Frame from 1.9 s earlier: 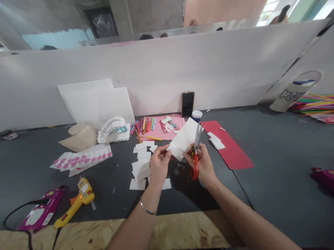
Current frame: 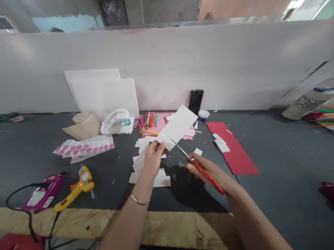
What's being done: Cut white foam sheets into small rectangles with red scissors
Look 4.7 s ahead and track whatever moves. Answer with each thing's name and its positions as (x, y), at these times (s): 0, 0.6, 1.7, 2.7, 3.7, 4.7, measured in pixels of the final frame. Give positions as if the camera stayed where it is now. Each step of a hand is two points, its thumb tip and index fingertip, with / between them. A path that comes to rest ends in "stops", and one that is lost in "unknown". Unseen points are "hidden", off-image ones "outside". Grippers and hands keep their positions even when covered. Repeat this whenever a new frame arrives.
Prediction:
red-handled scissors: (194, 163) (193, 165) (188, 167) (190, 165) (202, 154) (202, 133)
white foam sheet: (177, 127) (180, 130) (182, 135) (189, 138) (192, 131) (192, 131)
small white foam template rectangle: (166, 142) (167, 143) (168, 147) (173, 149) (157, 146) (172, 146)
left hand: (153, 140)/(154, 142) (156, 142)/(155, 144) (157, 145)/(157, 143) (162, 148)/(162, 148) (144, 149)/(144, 147) (154, 143)/(150, 144)
right hand: (175, 165)/(176, 164) (170, 164)/(177, 168) (168, 164)/(175, 166) (169, 161)/(177, 169) (181, 152)/(183, 153) (180, 131)/(184, 129)

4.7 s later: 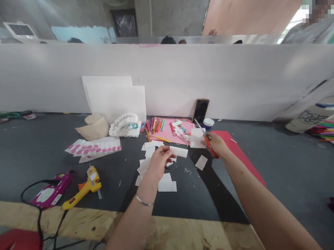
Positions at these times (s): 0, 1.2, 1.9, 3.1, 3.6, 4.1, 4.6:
red-handled scissors: (207, 141) (208, 156) (210, 157) (204, 162) (201, 167) stops
white foam sheet: (197, 138) (196, 144) (197, 146) (172, 134) (181, 137) (184, 139) (184, 141)
small white foam template rectangle: (178, 151) (188, 157) (188, 156) (168, 144) (174, 148) (175, 149) (175, 150)
left hand: (162, 148)/(157, 148) (171, 151)/(168, 145) (174, 152)/(170, 148) (157, 143)/(156, 147) (163, 146)/(162, 148) stops
right hand: (185, 138)/(189, 135) (182, 155)/(189, 149) (183, 154)/(190, 149) (183, 162)/(184, 155) (182, 168)/(183, 168) (181, 169)/(182, 171) (181, 170)/(185, 173)

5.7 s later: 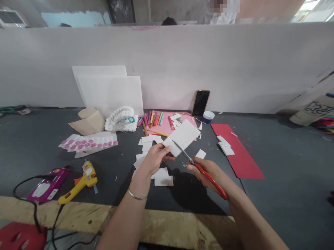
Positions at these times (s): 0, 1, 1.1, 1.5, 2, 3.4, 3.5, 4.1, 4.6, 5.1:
red-handled scissors: (196, 165) (195, 165) (194, 165) (194, 164) (194, 164) (211, 139) (206, 136) (194, 126) (208, 138) (206, 144)
white foam sheet: (182, 138) (188, 140) (188, 140) (187, 140) (188, 140) (191, 130) (191, 130) (187, 131) (189, 141) (188, 144)
small white foam template rectangle: (172, 147) (176, 150) (176, 150) (176, 150) (176, 150) (166, 149) (166, 149) (163, 143) (178, 151) (179, 152)
small white foam rectangle: hidden hidden hidden hidden hidden (170, 156) (170, 155) (162, 150) hidden hidden
left hand: (162, 145)/(160, 147) (166, 148)/(164, 152) (166, 148)/(164, 152) (165, 148)/(164, 151) (165, 148)/(164, 151) (152, 148)/(153, 144) (151, 147)/(153, 144) (144, 142)/(146, 140) (159, 144)/(156, 146) (163, 144)/(159, 142)
right hand: (173, 164)/(181, 170) (173, 163)/(178, 169) (172, 164)/(177, 167) (172, 163)/(177, 167) (172, 164)/(177, 167) (187, 140)/(190, 134) (185, 135)/(189, 129) (180, 127)/(181, 123) (182, 136)/(187, 131) (179, 145)/(185, 137)

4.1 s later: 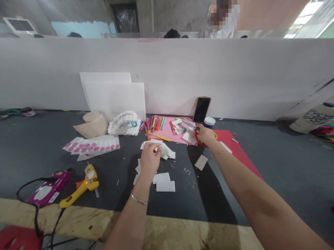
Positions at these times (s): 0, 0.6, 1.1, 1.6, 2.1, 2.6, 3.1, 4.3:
red-handled scissors: (196, 132) (210, 144) (208, 150) (205, 155) (203, 155) (206, 155) stops
white foam sheet: (189, 137) (192, 147) (190, 150) (189, 146) (189, 147) (193, 146) stops
small white foam template rectangle: (165, 148) (180, 156) (182, 157) (180, 154) (181, 155) (183, 152) stops
left hand: (147, 146)/(148, 144) (162, 149)/(158, 150) (166, 149)/(161, 147) (162, 147)/(160, 143) (162, 147)/(161, 142) (170, 150)/(168, 147) (171, 153)/(167, 140) (172, 151)/(173, 154)
right hand: (182, 133)/(183, 128) (185, 142)/(189, 137) (181, 150)/(187, 143) (179, 152)/(185, 150) (177, 153)/(183, 151) (180, 152)/(186, 149) stops

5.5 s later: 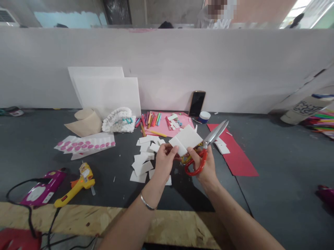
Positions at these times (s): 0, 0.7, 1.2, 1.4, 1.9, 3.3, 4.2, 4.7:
red-handled scissors: (202, 148) (203, 148) (202, 148) (200, 148) (193, 159) stops
white foam sheet: (187, 140) (188, 140) (183, 138) (169, 132) (167, 132) (172, 134) (174, 134) (175, 135)
small white foam template rectangle: (178, 146) (178, 146) (176, 145) (163, 140) (162, 139) (166, 142) stops
left hand: (166, 144)/(161, 147) (166, 144)/(161, 150) (163, 143)/(162, 147) (153, 138)/(151, 144) (151, 138)/(150, 144) (155, 140)/(155, 142) (157, 139)/(153, 145) (158, 140)/(155, 146)
right hand: (176, 146)/(183, 142) (176, 146)/(184, 142) (178, 145)/(181, 141) (182, 146)/(177, 145) (173, 161)/(175, 161) (173, 160)/(176, 164) unknown

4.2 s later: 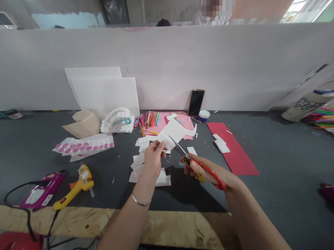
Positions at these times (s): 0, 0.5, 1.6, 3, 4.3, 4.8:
red-handled scissors: (191, 159) (192, 160) (191, 160) (187, 161) (188, 160) (200, 147)
left hand: (155, 140)/(152, 145) (156, 140)/(153, 147) (156, 141)/(154, 145) (155, 142)/(150, 149) (159, 145)/(156, 141) (150, 146)/(147, 139)

